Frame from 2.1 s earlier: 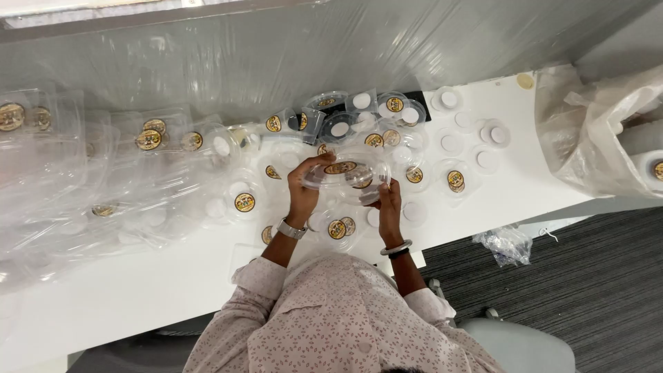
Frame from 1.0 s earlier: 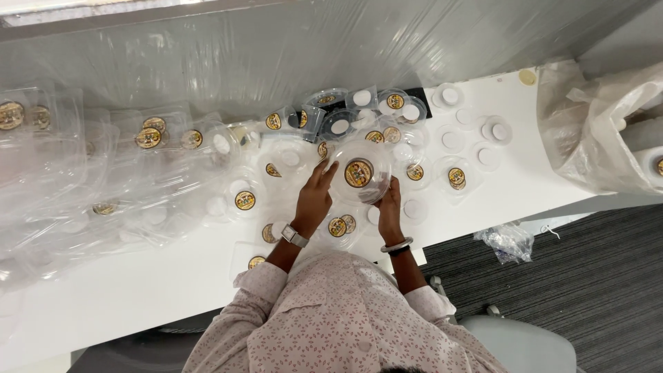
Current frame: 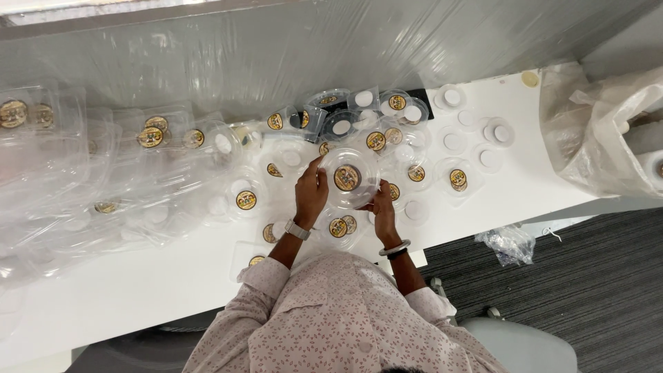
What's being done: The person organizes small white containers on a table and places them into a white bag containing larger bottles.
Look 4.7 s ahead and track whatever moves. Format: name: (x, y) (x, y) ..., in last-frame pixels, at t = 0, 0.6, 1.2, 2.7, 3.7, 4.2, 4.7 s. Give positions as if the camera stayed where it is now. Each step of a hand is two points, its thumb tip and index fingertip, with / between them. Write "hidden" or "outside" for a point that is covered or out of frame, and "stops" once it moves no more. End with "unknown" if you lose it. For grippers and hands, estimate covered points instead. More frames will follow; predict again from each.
stack of clear round lids: (350, 178) (351, 195) (354, 200) (321, 210) (325, 213) (345, 203) (343, 201)
clear round lid with yellow sticker: (346, 178) (351, 195) (354, 200) (321, 210) hidden hidden hidden
clear square lid with yellow sticker: (257, 261) (257, 261) (257, 261) (257, 261) (257, 261) (257, 261) (278, 247)
left hand: (322, 169)/(321, 155) (341, 173)/(338, 158) (340, 175)/(344, 165) (301, 191)/(297, 186) (266, 204)/(264, 209) (259, 211)/(258, 215) (265, 254)/(237, 246)
right hand: (377, 191)/(370, 179) (377, 187)/(369, 182) (386, 184)/(374, 182) (343, 192)/(337, 196) (344, 197)/(341, 203) (368, 191)/(364, 200) (368, 190)/(361, 198)

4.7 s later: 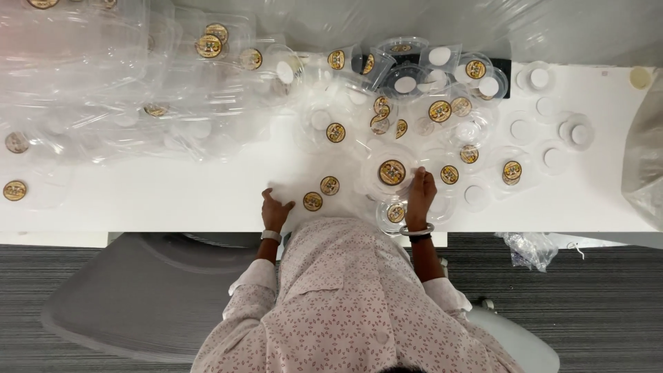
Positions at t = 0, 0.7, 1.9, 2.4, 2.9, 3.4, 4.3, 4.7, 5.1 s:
stack of clear round lids: (392, 173) (424, 180) (413, 203) (431, 153) (420, 152) (417, 157) (410, 159) (405, 162) (401, 163)
clear round lid with yellow sticker: (336, 133) (336, 133) (340, 134) (395, 114) (413, 146) (399, 142) (404, 157) (399, 160) (396, 161)
left hand: (295, 203)/(270, 188) (322, 141)/(305, 134) (320, 145)/(316, 139) (371, 129)/(367, 122) (395, 153)/(380, 115) (390, 124)/(388, 119) (391, 137)/(394, 124) (387, 136)/(388, 130) (387, 135)/(381, 130)
right hand: (422, 169)/(412, 175) (456, 185)/(442, 192) (439, 209)/(425, 208) (457, 171)/(453, 168) (441, 171)/(441, 165) (438, 175)/(438, 168) (437, 175)/(433, 163) (436, 173)/(427, 165) (431, 176)/(425, 169)

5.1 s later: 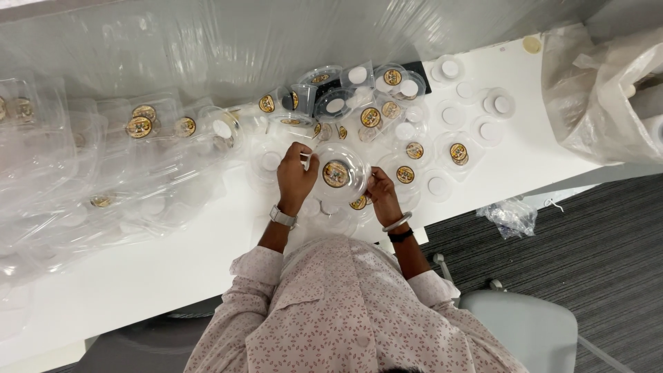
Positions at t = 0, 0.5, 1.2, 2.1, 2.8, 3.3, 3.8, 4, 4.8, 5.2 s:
stack of clear round lids: (338, 174) (358, 186) (364, 192) (358, 173) (351, 180) (346, 180) (356, 189) (354, 192) (367, 191) (363, 191)
clear round lid with yellow sticker: (335, 174) (358, 186) (364, 192) hidden hidden hidden hidden hidden hidden hidden
clear round lid with yellow sticker: (293, 122) (293, 122) (293, 122) (339, 164) (350, 180) (346, 180) (356, 189) (354, 192) (367, 191) (363, 191)
left hand: (315, 155)/(308, 152) (337, 170)/(327, 162) (338, 161)/(335, 154) (320, 145)/(321, 138) (339, 154)/(340, 142) (331, 154)/(333, 146) (342, 164)/(338, 167) (341, 168)/(338, 171) (296, 183)/(284, 177) (286, 172)/(278, 167)
right hand: (368, 177)/(363, 173) (386, 177)/(377, 182) (388, 175)/(381, 182) (389, 165)/(381, 160) (388, 166)/(373, 161) (393, 168)/(375, 161) (382, 176)/(376, 178) (379, 177)/(373, 180) (389, 180)/(381, 191) (388, 180)/(382, 190)

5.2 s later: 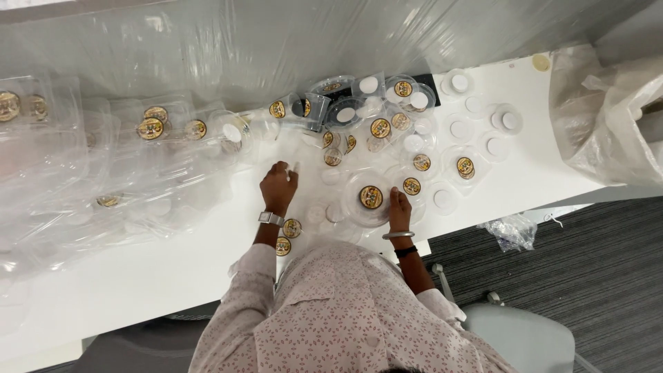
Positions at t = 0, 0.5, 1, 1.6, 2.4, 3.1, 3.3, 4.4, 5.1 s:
stack of clear round lids: (370, 197) (359, 181) (350, 190) (350, 193) (370, 189) (464, 216) (500, 219) (616, 194) outside
clear round lid with yellow sticker: (286, 155) (349, 165) (349, 191) (351, 193) (371, 189) hidden hidden hidden hidden
left hand: (295, 172)/(288, 168) (323, 171)/(316, 154) (340, 164)/(339, 154) (347, 165)/(349, 152) (358, 182)/(355, 170) (454, 205)/(449, 192) (492, 206)/(483, 193) (627, 159)/(636, 153) outside
right hand: (395, 188)/(388, 198) (390, 175)/(385, 168) (385, 175)/(375, 169) (387, 177)/(375, 171) (399, 186)/(389, 185) (501, 219)/(482, 216) (545, 227)/(523, 226) (641, 205)/(622, 197) outside

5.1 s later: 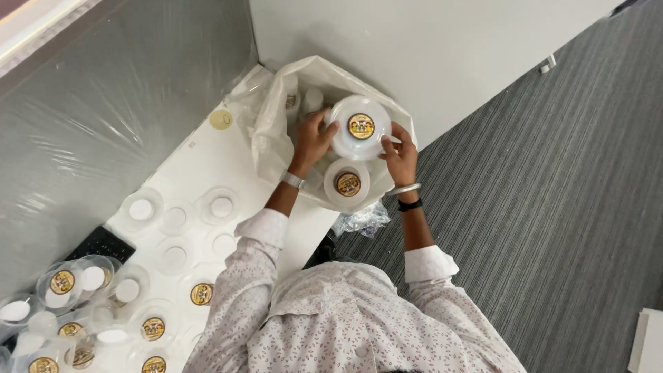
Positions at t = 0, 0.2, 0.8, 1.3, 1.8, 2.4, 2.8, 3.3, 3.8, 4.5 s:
stack of clear round lids: (360, 126) (373, 110) (378, 104) (375, 104) (373, 107) (380, 108) (379, 105) (377, 101) (354, 103) (156, 289)
left hand: (338, 125)/(330, 111) (346, 106)/(339, 100) (351, 105)/(342, 101) (342, 93)/(340, 93) (335, 111)/(343, 95) (339, 103)/(338, 100) (331, 102)/(330, 99) (330, 99)/(329, 96) (323, 155)/(325, 153) (210, 347)/(211, 343)
right hand: (384, 136)/(391, 123) (389, 126)/(399, 112) (383, 105)/(389, 86) (362, 148)/(376, 102) (363, 147)/(372, 108) (363, 150)/(368, 113) (355, 140)/(365, 108) (355, 126)/(353, 103) (347, 130)/(346, 107) (202, 280)/(195, 264)

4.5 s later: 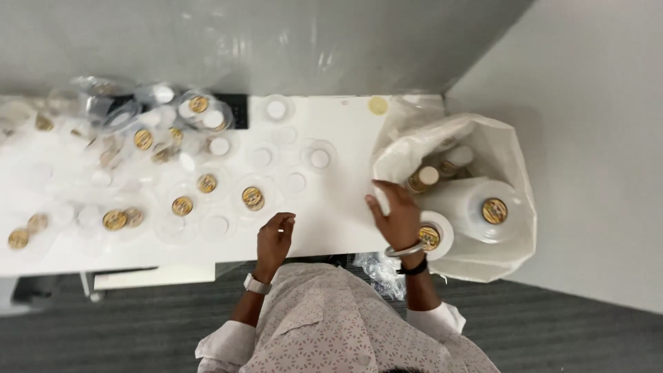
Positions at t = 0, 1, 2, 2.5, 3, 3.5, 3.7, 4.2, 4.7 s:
small clear lid with sticker: (215, 226) (215, 226) (194, 208) (195, 213) (193, 195) (205, 183) (214, 175) (219, 161) (222, 152)
small clear lid with sticker: (261, 157) (261, 157) (261, 157) (261, 157) (261, 157) (261, 157) (281, 136) (270, 127) (38, 89)
left hand: (292, 219)/(292, 217) (261, 241)/(254, 231) (231, 207)/(232, 194) (217, 216)/(220, 214) (224, 201)/(224, 201) (234, 192)/(230, 192) (233, 181)/(239, 180) (250, 171)/(255, 162) (257, 161)/(258, 158)
right hand: (368, 196)/(375, 182) (290, 218)/(294, 197) (256, 214)/(258, 213) (280, 229)/(272, 216) (286, 207)/(293, 200) (339, 163)/(354, 149) (335, 164)/(350, 153) (330, 161)/(353, 146) (304, 153)/(311, 145)

